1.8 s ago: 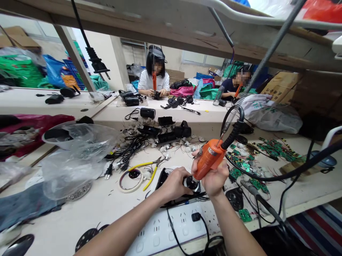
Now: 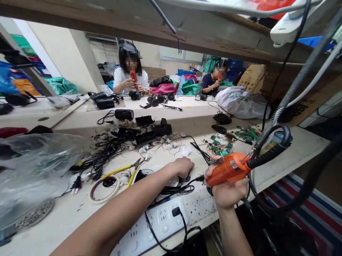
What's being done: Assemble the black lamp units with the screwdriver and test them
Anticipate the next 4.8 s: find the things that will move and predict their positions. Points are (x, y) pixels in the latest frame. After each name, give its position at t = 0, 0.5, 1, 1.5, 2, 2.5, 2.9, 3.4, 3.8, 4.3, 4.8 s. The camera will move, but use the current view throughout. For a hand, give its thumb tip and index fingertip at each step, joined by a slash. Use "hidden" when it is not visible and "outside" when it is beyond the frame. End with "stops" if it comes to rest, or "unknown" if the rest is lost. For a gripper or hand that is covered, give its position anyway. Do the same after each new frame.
orange electric screwdriver: (229, 169) (217, 162) (207, 157) (208, 157) (210, 154) (210, 160) (209, 161) (200, 161) (198, 161) (197, 159) (193, 159)
black perforated round disc: (187, 177) (182, 169) outside outside outside (90, 254) (98, 249) (131, 229) stops
silver-white round lamp plate: (173, 181) (173, 181) (173, 181) (173, 181) (175, 182) (176, 182) (169, 174) (171, 178) (172, 179) (172, 177) (175, 178)
left hand: (183, 182)/(190, 175) (180, 167)/(176, 164) outside (111, 202)/(107, 204) (190, 178)/(189, 175) (177, 195)/(179, 181) (169, 184)/(167, 175) (170, 187)/(173, 175) (171, 187)/(175, 177) (173, 184)/(178, 173) (173, 179)/(174, 180)
right hand: (249, 177)/(216, 161) (231, 165)/(210, 154) (216, 156)/(206, 147) (221, 162)/(197, 151) (226, 161)/(200, 149) (223, 165)/(200, 153) (225, 167)/(198, 154) (216, 167)/(188, 154) (213, 165)/(187, 153) (211, 165)/(187, 153) (205, 162)/(183, 153)

